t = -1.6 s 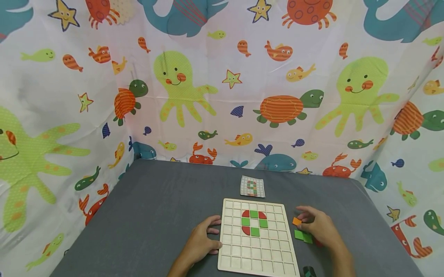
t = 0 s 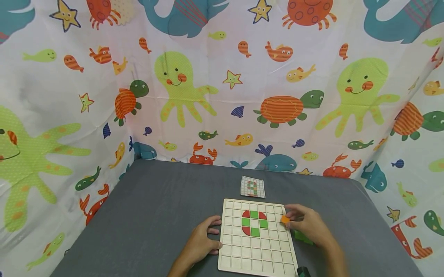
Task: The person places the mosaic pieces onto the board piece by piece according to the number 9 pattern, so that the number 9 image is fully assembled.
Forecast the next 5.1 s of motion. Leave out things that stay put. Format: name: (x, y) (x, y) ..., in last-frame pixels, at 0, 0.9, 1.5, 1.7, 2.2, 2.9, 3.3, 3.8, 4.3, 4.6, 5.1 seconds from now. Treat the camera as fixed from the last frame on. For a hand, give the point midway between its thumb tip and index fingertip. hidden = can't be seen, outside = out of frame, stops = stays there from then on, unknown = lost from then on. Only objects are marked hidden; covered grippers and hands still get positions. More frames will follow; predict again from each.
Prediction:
orange square tile: (285, 220) (272, 223) (267, 227) (265, 229) (264, 232) stops
right hand: (285, 215) (271, 218) (266, 223) (264, 224) (263, 225) (264, 224) (266, 224) (269, 218) (285, 213) (295, 216) (297, 226)

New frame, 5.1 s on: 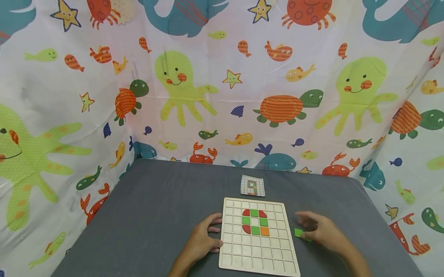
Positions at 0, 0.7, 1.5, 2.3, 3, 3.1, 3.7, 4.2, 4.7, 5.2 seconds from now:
green square tile: (299, 233) (300, 233) (298, 231) (283, 235) (270, 240) (270, 241) (267, 241) stops
right hand: (297, 224) (299, 229) (298, 226) (282, 230) (270, 235) (269, 236) (266, 236) (266, 235) (276, 231) (287, 226)

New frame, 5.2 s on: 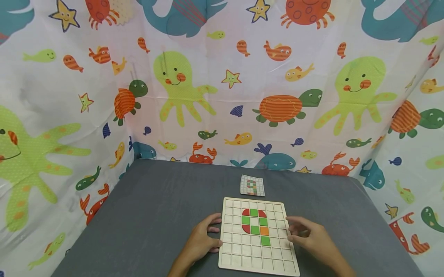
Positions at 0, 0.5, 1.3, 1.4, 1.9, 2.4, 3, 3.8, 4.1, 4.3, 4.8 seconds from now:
green square tile: (310, 236) (310, 236) (309, 236) (309, 236) (309, 236) (305, 235) (292, 236) (275, 243) (272, 247) (270, 249) (268, 251)
right hand: (286, 226) (295, 227) (306, 231) (307, 231) (309, 231) (306, 230) (293, 231) (275, 238) (272, 241) (271, 243) (267, 245)

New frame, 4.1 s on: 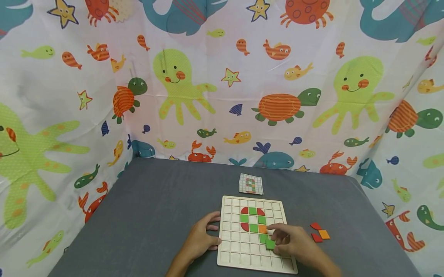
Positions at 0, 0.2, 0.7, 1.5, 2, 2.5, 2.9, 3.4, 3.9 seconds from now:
right hand: (270, 239) (269, 241) (266, 243) (266, 242) (270, 229) (285, 218) (295, 215) (309, 216) (315, 219)

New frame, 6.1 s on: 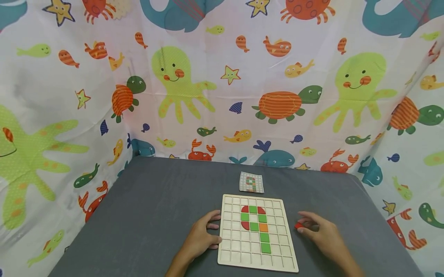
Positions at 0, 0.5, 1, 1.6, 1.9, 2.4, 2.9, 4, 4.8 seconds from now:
red quarter-circle tile: (299, 225) (286, 232) (276, 240) (269, 251) (267, 255) (267, 258) stops
right hand: (297, 221) (284, 226) (273, 234) (265, 245) (264, 248) (263, 252) (263, 252) (281, 226) (300, 219)

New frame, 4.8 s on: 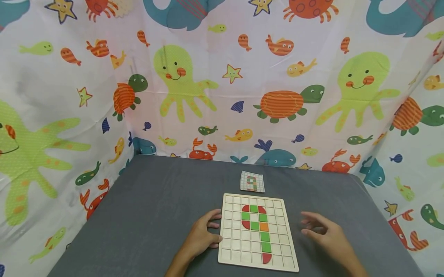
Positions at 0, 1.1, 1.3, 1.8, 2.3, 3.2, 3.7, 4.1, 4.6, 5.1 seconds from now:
orange square tile: hidden (325, 233) (325, 233) (325, 233) (324, 235) (320, 230) (308, 226) (294, 227) (282, 232) (271, 239)
right hand: (300, 219) (319, 224) (322, 226) (327, 230) (326, 229) (322, 227) (310, 222) (295, 222) (283, 228) (272, 234)

